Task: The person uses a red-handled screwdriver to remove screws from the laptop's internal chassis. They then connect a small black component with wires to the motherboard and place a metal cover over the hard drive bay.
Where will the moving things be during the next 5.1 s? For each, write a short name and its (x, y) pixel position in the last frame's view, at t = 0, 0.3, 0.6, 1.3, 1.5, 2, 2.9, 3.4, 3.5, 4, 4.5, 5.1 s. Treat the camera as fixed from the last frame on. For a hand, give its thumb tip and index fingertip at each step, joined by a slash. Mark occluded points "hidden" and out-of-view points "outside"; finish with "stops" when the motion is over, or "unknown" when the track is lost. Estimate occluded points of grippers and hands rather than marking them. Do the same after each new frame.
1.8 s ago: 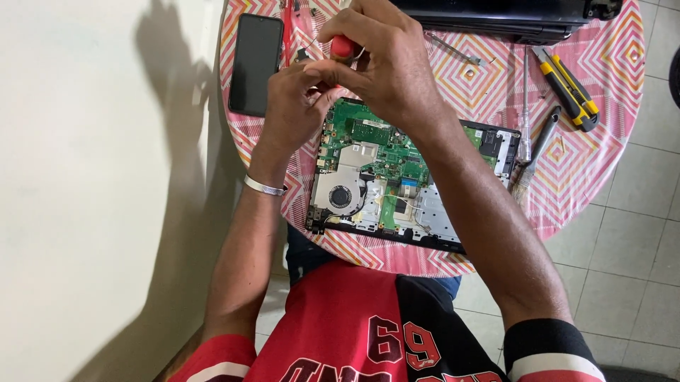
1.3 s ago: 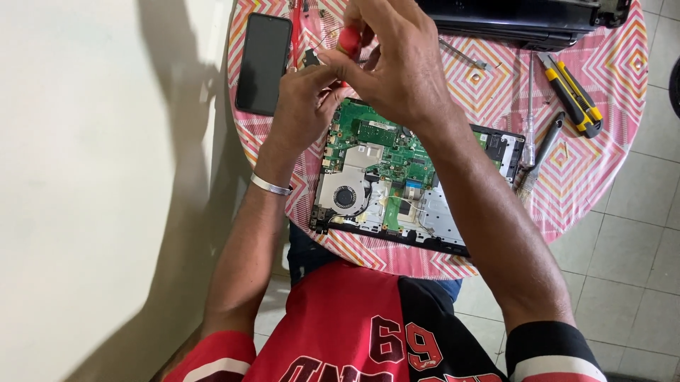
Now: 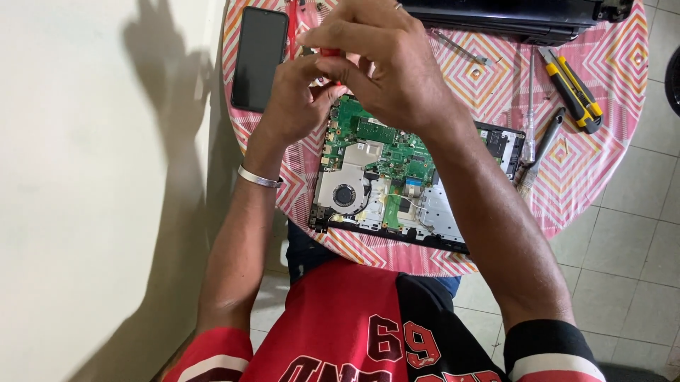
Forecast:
red-handled screwdriver: (333, 55) (338, 54) (358, 56) (468, 109) (469, 113) (466, 107) (465, 108) (464, 107) (463, 109) (435, 66) (357, 76) (316, 66)
left hand: (347, 86)/(346, 77) (342, 80)/(342, 66) (334, 97)/(335, 90) (342, 91)/(340, 93) (341, 88)/(343, 87) (342, 84)/(341, 77) (345, 74)/(342, 74) (348, 78)/(343, 76) (348, 79)/(343, 84) (324, 89)/(337, 87) (327, 99)/(333, 97) (342, 91)/(338, 80)
right hand: (316, 53)/(306, 40) (341, 50)/(308, 18) (327, 59)/(359, 48) (484, 112)/(493, 114) (484, 115)/(491, 119) (481, 111)/(487, 111) (479, 112)/(486, 113) (476, 111)/(486, 113) (473, 115)/(487, 112) (448, 74)/(468, 46) (352, 76)/(352, 53) (308, 58)/(280, 42)

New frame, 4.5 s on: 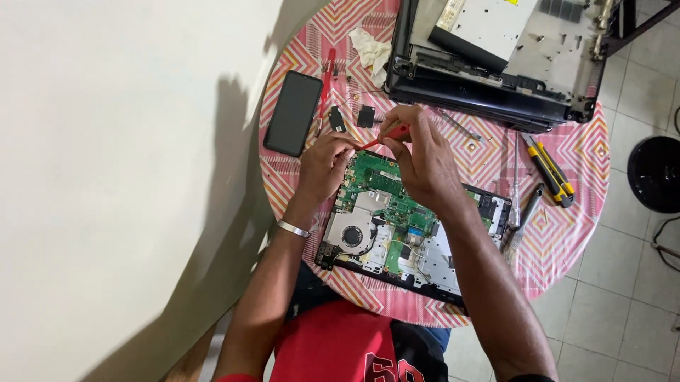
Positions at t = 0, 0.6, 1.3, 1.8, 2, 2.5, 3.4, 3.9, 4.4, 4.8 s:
red-handled screwdriver: (389, 136) (359, 124) (362, 110) (365, 135) (367, 135) (364, 145) (462, 156) (474, 182) (469, 182) (469, 182)
left hand: (350, 150)/(355, 149) (364, 145)/(362, 136) (363, 125)/(365, 118) (367, 127)/(370, 127) (376, 140)/(372, 117) (366, 130)/(361, 124) (357, 151)/(361, 143) (359, 149)/(357, 149) (364, 152)/(364, 150) (356, 137)/(353, 141)
right hand: (385, 135)/(388, 119) (354, 118)/(335, 103) (352, 111)/(340, 73) (370, 112)/(344, 99) (353, 98)/(370, 101) (337, 97)/(363, 85) (486, 132)/(484, 142) (505, 166)/(496, 174) (498, 171)/(491, 176) (499, 170)/(490, 177)

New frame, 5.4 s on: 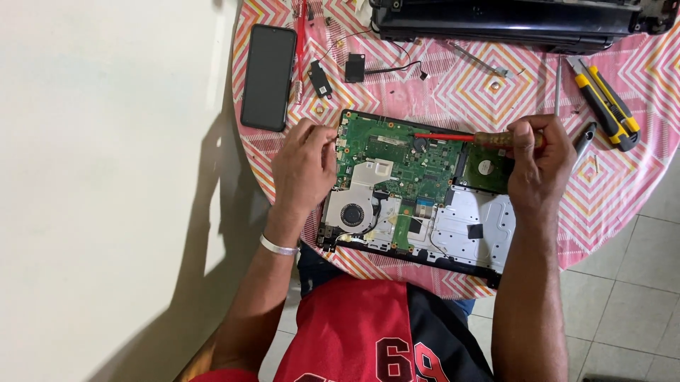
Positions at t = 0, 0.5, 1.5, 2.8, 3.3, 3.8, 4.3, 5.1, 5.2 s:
red-handled screwdriver: (483, 139) (507, 154) (446, 151) (442, 154) (444, 142) (410, 98) (381, 90) (403, 92) (424, 96)
left hand: (334, 146)/(331, 136) (319, 144)/(325, 131) (350, 124)/(358, 124) (351, 122)/(357, 120) (354, 117)/(359, 115) (367, 115)/(367, 110) (360, 120)/(360, 115) (352, 113)/(366, 107) (357, 117)/(362, 113)
right hand: (522, 123)/(514, 132) (554, 139)/(541, 144) (473, 162)/(477, 152) (467, 165)/(465, 155) (469, 149)/(468, 139) (408, 98)/(413, 83) (368, 90)/(362, 68) (369, 71)/(406, 89) (423, 50)/(443, 82)

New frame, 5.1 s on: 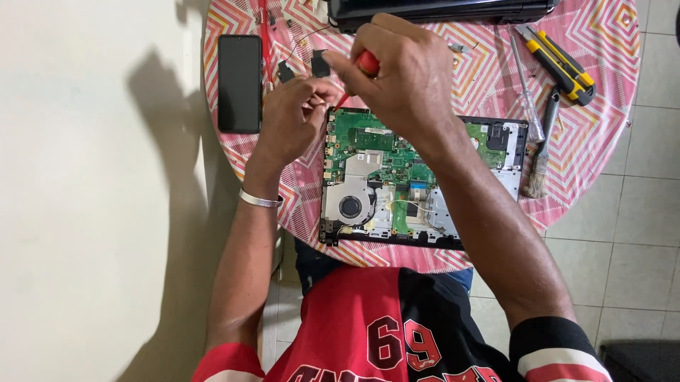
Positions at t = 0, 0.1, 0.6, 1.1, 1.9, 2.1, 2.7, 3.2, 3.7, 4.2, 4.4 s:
red-handled screwdriver: (361, 70) (381, 71) (494, 107) (525, 124) (524, 127) (521, 127) (523, 125) (518, 123) (531, 118) (571, 190) (539, 195)
left hand: (322, 102)/(334, 93) (328, 107)/(333, 102) (321, 119)/(326, 116) (335, 108)/(329, 106) (336, 110)/(324, 91) (335, 110)/(328, 102) (302, 110)/(300, 112) (303, 126)/(296, 123) (304, 124)/(306, 123) (315, 130)/(319, 132) (325, 132)/(334, 121)
right hand: (326, 54)/(364, 67) (372, 28)/(396, 56) (534, 69)/(521, 87) (576, 97)/(553, 117) (575, 105)/(554, 123) (571, 107)/(553, 122) (575, 105)/(553, 122) (571, 103)/(548, 118) (586, 109)/(579, 109) (616, 151)/(605, 149) (571, 158)/(557, 153)

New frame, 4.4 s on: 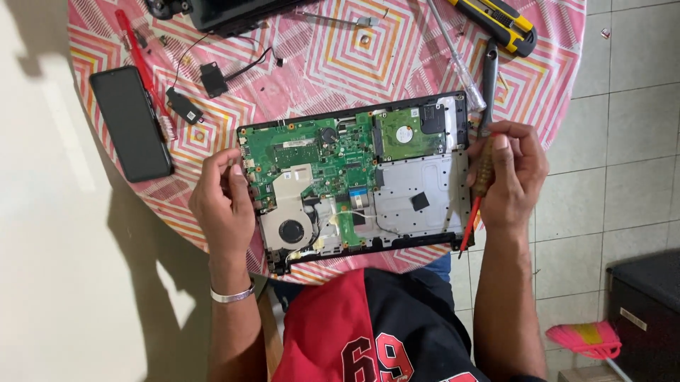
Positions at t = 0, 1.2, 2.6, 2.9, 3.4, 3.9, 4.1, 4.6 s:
red-handled screwdriver: (481, 183) (461, 166) (464, 182) (464, 190) (458, 209) (458, 203) stops
black wired laptop speakers: (214, 80) (214, 80) (214, 80) (214, 80) (214, 80) (203, 79) (154, 89) (210, 120)
left hand: (228, 167)/(236, 151) (242, 151)/(240, 141) (198, 162)/(197, 158) (130, 207)/(147, 194) (215, 199)/(219, 198) (221, 87)/(188, 77) (162, 83)/(122, 81) (213, 125)/(190, 111)
right hand: (507, 135)/(494, 128) (480, 132)/(490, 136) (485, 143)/(477, 138) (484, 150)/(479, 141) (475, 162)/(467, 147) (469, 160)/(460, 150) stops

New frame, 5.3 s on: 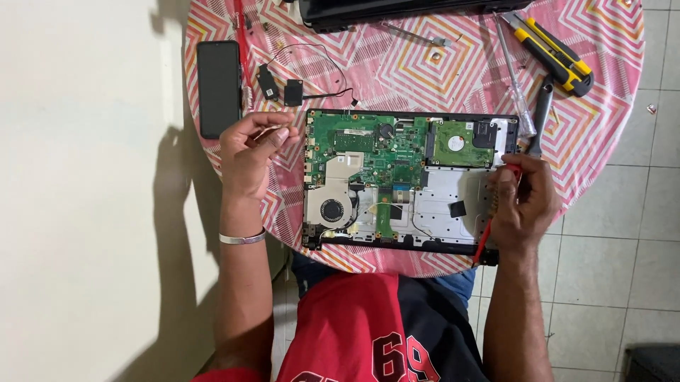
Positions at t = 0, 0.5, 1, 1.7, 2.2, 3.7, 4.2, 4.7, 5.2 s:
red-handled screwdriver: (494, 210) (491, 211) (490, 214) (482, 189) (458, 165) (466, 162) (462, 166) stops
left hand: (288, 130)/(285, 120) (290, 129)/(284, 127) (281, 63)/(280, 58) (276, 112)/(282, 121) (291, 129)/(288, 129) (314, 126)/(309, 134) (279, 126)/(278, 127) (274, 123)/(273, 119) (289, 111)/(287, 118)
right hand: (508, 170)/(507, 160) (505, 171)/(502, 161) (504, 171)/(502, 161) (532, 172)/(551, 161) (479, 170)/(494, 164) (466, 171)/(490, 162) (474, 170)/(490, 161) (473, 169)/(490, 160) (465, 176)/(486, 162)

